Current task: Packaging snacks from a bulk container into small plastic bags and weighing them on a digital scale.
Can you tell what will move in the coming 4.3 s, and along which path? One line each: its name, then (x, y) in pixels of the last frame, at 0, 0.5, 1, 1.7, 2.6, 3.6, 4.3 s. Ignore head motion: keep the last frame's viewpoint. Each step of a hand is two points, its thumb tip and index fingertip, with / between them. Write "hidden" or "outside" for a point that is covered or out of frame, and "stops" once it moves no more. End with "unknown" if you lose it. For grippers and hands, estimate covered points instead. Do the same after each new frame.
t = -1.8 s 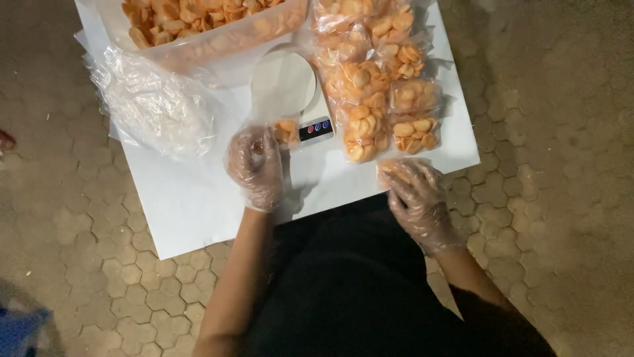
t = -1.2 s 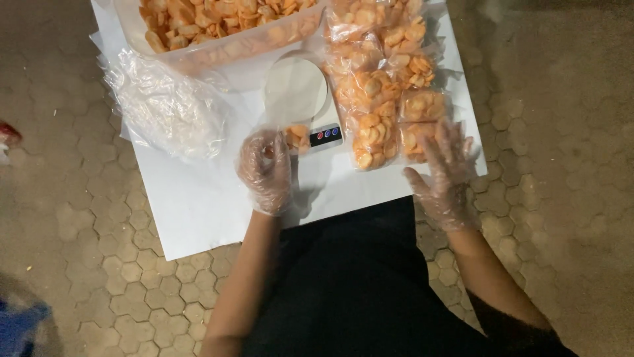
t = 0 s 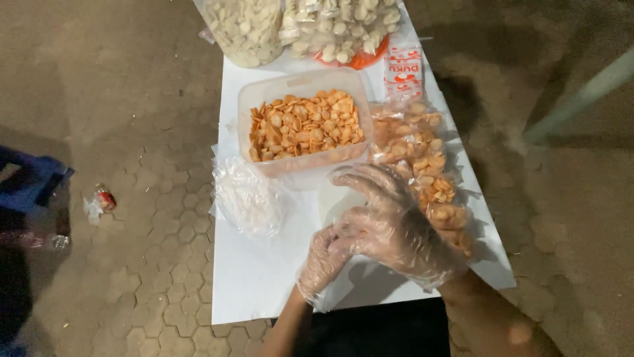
small plastic bag of orange snacks: (349, 226) (358, 205) (349, 186) (354, 196) (363, 244) (369, 222) (374, 225)
left hand: (361, 241)/(353, 235) (356, 211)/(351, 203) (361, 196)/(353, 171) (355, 201)/(351, 182) (351, 233)/(359, 229) (353, 213)/(353, 211) (371, 222)/(370, 211)
right hand: (326, 243)/(347, 223) (383, 181)/(389, 143) (352, 191)/(358, 170) (350, 197)/(359, 183) (366, 240)/(369, 228) (372, 246)/(377, 200) (379, 221)/(375, 210)

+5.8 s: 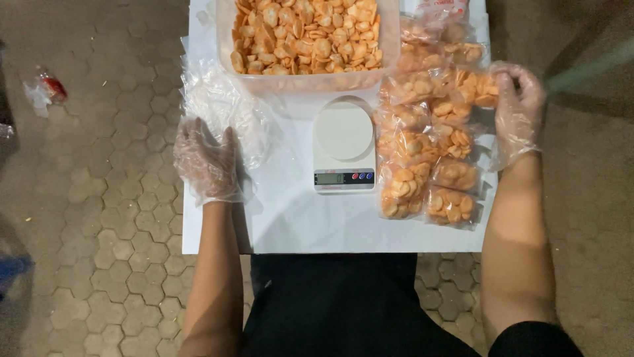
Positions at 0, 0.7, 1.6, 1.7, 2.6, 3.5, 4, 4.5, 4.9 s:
small plastic bag of orange snacks: (477, 87) (469, 90) (466, 93) (470, 87) (474, 97) stops
small clear plastic bag: hidden hidden hidden hidden hidden (225, 128) (234, 132) (265, 107) (404, 115)
left hand: (228, 127)/(195, 121) (226, 128)/(200, 119) (225, 129)/(203, 119) (226, 129)/(203, 118) (227, 132)/(221, 132) (252, 130)/(224, 113) (223, 133)/(231, 128) (281, 129)/(269, 128) (391, 146)/(377, 141)
right hand: (497, 78)/(490, 72) (548, 70)/(517, 47) (460, 113)/(460, 88) (465, 104)/(466, 82) (535, 98)/(525, 88) (501, 107)/(499, 103) (504, 105)/(500, 103) (582, 138)/(568, 128) (403, 148)/(442, 63)

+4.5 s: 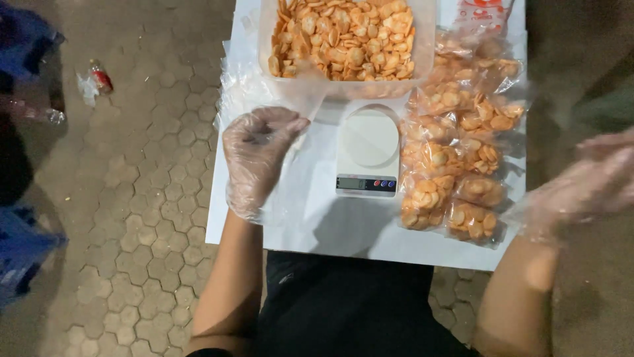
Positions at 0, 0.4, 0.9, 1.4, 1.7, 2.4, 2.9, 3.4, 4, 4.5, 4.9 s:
small clear plastic bag: (297, 104) (431, 118) (407, 24) outside outside (389, 9) (391, 13) (387, 7) (394, 21) (392, 18) outside
left hand: (311, 126)/(299, 124) (416, 148)/(402, 143) (382, 52)/(376, 40) (377, 22)/(397, 23) (397, 49)/outside (382, 22)/(383, 16) (384, 25)/(384, 21) (377, 22)/(380, 21) (376, 27)/(371, 25) (379, 26)/(375, 23) (358, 24)/(350, 19)
right hand: (618, 157)/(604, 146) (428, 151)/(473, 71) (395, 51)/outside (413, 32)/(420, 24) (418, 27)/(422, 23) (404, 36)/(402, 39) (405, 47)/(402, 51) (384, 51)/outside (403, 29)/(421, 2) (412, 24)/outside (417, 19)/(411, 45)

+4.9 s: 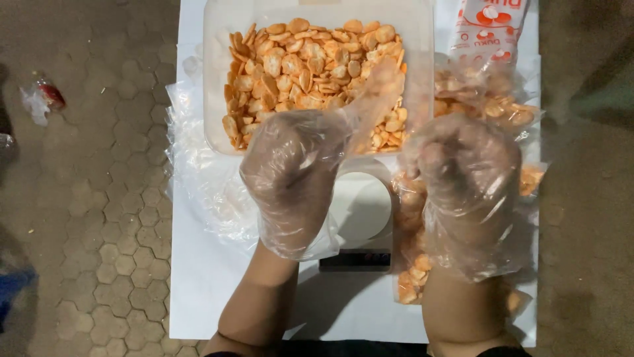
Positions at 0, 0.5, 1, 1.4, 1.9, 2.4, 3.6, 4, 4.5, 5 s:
small clear plastic bag: (371, 104) (404, 129) (373, 123) (373, 96) (354, 98) (382, 82) (383, 129) (380, 135) (386, 137) (271, 93)
left hand: (336, 126)/(323, 141) (396, 177)/(381, 134) (353, 122)/(346, 119) (373, 129)/(362, 138) (347, 115)/(334, 130) (371, 124)/(355, 141) (345, 147)/(340, 141) (354, 153)/(343, 141) (346, 156)/(346, 148) (248, 125)/(249, 102)
right hand: (427, 150)/(415, 158) (416, 125)/(409, 147) (379, 137)/(388, 137) (382, 124)/(420, 97) (370, 156)/(422, 82) (413, 110)/(433, 93) (458, 104)/(468, 88) (397, 149)/(405, 126) (415, 163)/(434, 139) (527, 255)/(509, 236)

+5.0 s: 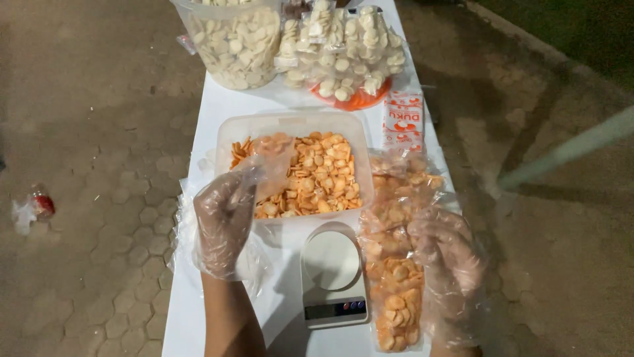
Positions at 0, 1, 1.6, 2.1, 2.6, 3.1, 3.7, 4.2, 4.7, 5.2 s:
small clear plastic bag: (269, 164) (226, 171) (232, 167) (240, 168) (248, 168) (246, 174) (249, 166) (247, 170) (249, 175) (248, 175)
pinch of orange snack chips: hidden hidden hidden hidden hidden hidden (316, 166) (322, 147) (275, 167) (256, 155)
left hand: (256, 182)/(256, 170) (217, 193)/(214, 178) (223, 190)/(224, 178) (230, 192)/(234, 181) (240, 192)/(235, 177) (233, 194)/(227, 179) (233, 195)/(229, 173) (233, 195)/(229, 174) (234, 195)/(231, 175) (231, 194)/(231, 179)
right hand: (426, 239)/(418, 233) (356, 245)/(356, 239) (307, 192)/(304, 172) (311, 176)/(312, 165) (269, 146)/(270, 129) (276, 145)/(274, 129) (312, 175)/(310, 162) (304, 152)/(301, 143) (263, 167)/(249, 155) (254, 163)/(252, 128)

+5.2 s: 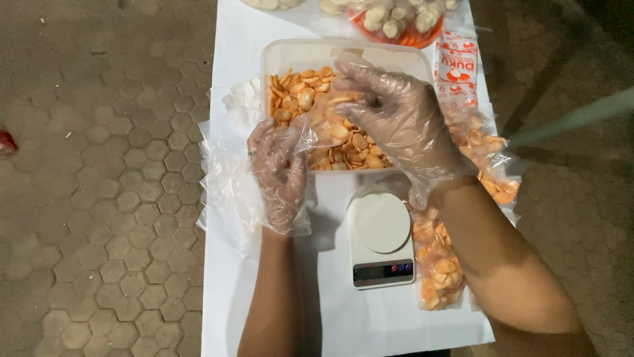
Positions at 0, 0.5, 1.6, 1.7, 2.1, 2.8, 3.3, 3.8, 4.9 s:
right hand: (341, 112)/(343, 63) (347, 153)/(345, 120) (344, 86)/(338, 67) (354, 81)/(349, 62) (348, 148)/(345, 136) (358, 109)/(365, 96) (342, 113)/(339, 103) (342, 139)/(338, 110) (364, 103)/(363, 88)

